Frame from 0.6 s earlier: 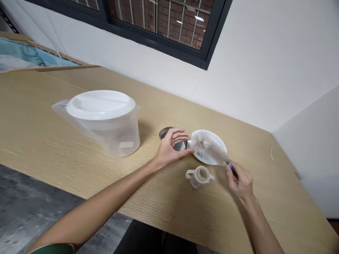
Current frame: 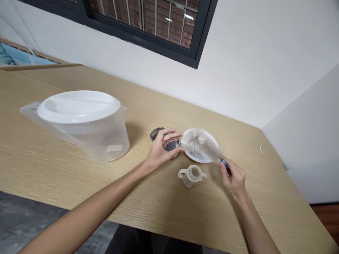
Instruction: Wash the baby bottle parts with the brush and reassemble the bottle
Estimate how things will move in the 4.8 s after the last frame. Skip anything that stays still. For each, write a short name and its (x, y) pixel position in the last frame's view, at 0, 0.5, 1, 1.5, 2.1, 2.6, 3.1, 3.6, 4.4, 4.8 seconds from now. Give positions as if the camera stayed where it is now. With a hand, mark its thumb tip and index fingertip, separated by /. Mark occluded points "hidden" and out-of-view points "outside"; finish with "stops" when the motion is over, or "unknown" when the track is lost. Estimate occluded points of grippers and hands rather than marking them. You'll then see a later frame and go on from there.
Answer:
bottle brush with blue handle: (212, 150) (217, 144) (223, 144) (215, 154) (219, 143) (219, 144) (215, 149) (208, 153) (211, 149) (207, 156)
clear dome bottle cap: (186, 140) (185, 142) (181, 137) (181, 138) (181, 137) (181, 139) (181, 140) stops
left hand: (184, 152)/(174, 132) (184, 152)/(174, 129) (181, 145)/(180, 137) (176, 138)/(183, 139) (177, 144)/(180, 139) (180, 147)/(178, 135) (181, 146)/(181, 133) (181, 148)/(184, 136) stops

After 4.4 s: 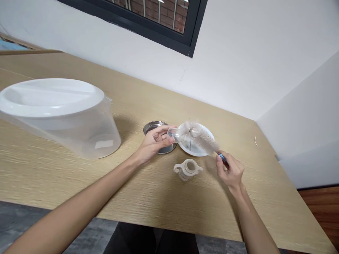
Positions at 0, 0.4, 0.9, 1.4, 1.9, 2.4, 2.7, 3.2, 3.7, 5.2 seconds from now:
bottle brush with blue handle: (207, 143) (202, 150) (194, 156) (211, 141) (201, 149) (210, 140) (202, 147) (227, 131) (230, 127) (224, 128)
clear dome bottle cap: (174, 135) (173, 136) (176, 137) (180, 137) (176, 138) (175, 133) (173, 136) (181, 138) (180, 131) hidden
left hand: (174, 139)/(176, 129) (175, 142)/(176, 131) (188, 164)/(189, 155) (180, 148)/(178, 131) (179, 146)/(175, 129) (173, 139)/(175, 127) (175, 142)/(176, 128) (181, 144)/(179, 131) (185, 134)/(184, 126) (195, 140)/(191, 138)
right hand: (218, 158)/(217, 153) (217, 162)/(215, 157) (213, 166)/(210, 160) (219, 159)/(218, 154) (216, 160)/(215, 154) (217, 157)/(216, 152) (215, 159)/(213, 154) (230, 151)/(230, 146) (234, 148)/(232, 146) (233, 148)/(229, 150)

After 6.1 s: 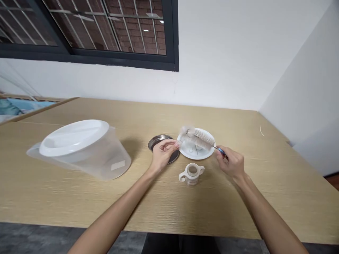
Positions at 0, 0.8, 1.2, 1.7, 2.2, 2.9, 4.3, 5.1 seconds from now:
bottle brush with blue handle: (203, 140) (223, 128) (222, 128) (220, 129) (208, 137) (212, 134) (202, 144) (201, 143)
clear silicone bottle nipple: (180, 144) (191, 145) (190, 136) (159, 147) (172, 138) (177, 142) (167, 135) (166, 134)
left hand: (179, 145)/(177, 143) (189, 147)/(190, 147) (188, 137)/(190, 136) (159, 148)/(162, 146) (172, 140)/(171, 136) (178, 143)/(175, 141) (168, 137)/(162, 139) (166, 137)/(160, 137)
right hand: (219, 152)/(217, 149) (233, 144)/(231, 144) (234, 145)/(232, 145) (232, 146)/(230, 146) (222, 151)/(220, 148) (221, 151)/(219, 146) (217, 156)/(215, 152) (218, 156)/(215, 152)

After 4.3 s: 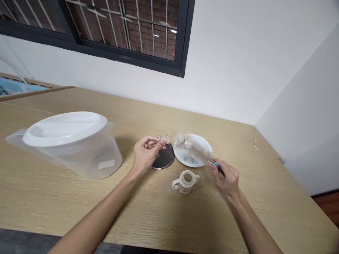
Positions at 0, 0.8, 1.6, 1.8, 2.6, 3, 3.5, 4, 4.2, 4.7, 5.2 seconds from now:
bottle brush with blue handle: (200, 152) (199, 151) (191, 156) (190, 156) (191, 156) (194, 155) (193, 156) (194, 156) (193, 157) (197, 152) (200, 148)
clear silicone bottle nipple: (166, 138) (165, 137) (168, 141) (167, 141) (168, 145) (170, 144) (169, 143) (170, 145) (169, 145) (170, 142) (170, 142)
left hand: (167, 141)/(160, 142) (164, 140)/(159, 140) (165, 144)/(163, 144) (165, 143)/(163, 143) (166, 146)/(166, 145) (167, 146)/(166, 145) (167, 146)/(166, 145) (166, 148)/(166, 149) (166, 148)/(165, 147) (167, 146)/(165, 145) (168, 146)/(164, 145)
right hand: (213, 166)/(212, 161) (214, 166)/(212, 161) (209, 169)/(206, 164) (208, 170)/(205, 164) (209, 169)/(206, 162) (210, 168)/(207, 162) (210, 168)/(207, 163) (211, 168)/(208, 164) (210, 169)/(207, 165) (212, 166)/(210, 162) (213, 165)/(212, 160)

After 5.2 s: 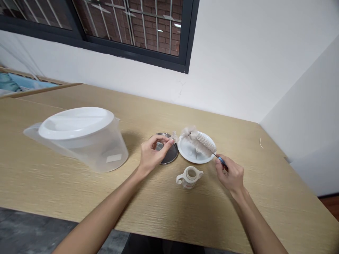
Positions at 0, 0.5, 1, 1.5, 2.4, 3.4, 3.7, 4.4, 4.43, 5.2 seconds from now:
bottle brush with blue handle: (204, 145) (202, 147) (199, 148) (200, 147) (200, 148) (203, 148) (206, 146) (203, 149) (203, 149) (199, 152)
right hand: (217, 161)/(216, 157) (216, 162)/(214, 158) (213, 163)/(211, 159) (214, 163)/(212, 159) (215, 163)/(213, 159) (215, 164)/(214, 159) (218, 162)/(217, 159) (217, 164)/(216, 159) (217, 164)/(216, 159) (214, 166)/(211, 163)

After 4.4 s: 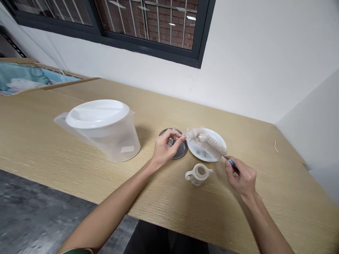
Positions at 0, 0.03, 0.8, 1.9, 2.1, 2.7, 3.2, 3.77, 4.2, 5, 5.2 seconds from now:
bottle brush with blue handle: (213, 147) (213, 147) (209, 149) (213, 148) (215, 147) (215, 148) (215, 152) (214, 150) (222, 153) (226, 150) (212, 150)
clear silicone bottle nipple: (187, 134) (187, 134) (184, 138) (186, 135) (184, 134) (183, 133) (183, 133) (185, 134) (184, 134) (185, 137) (188, 145)

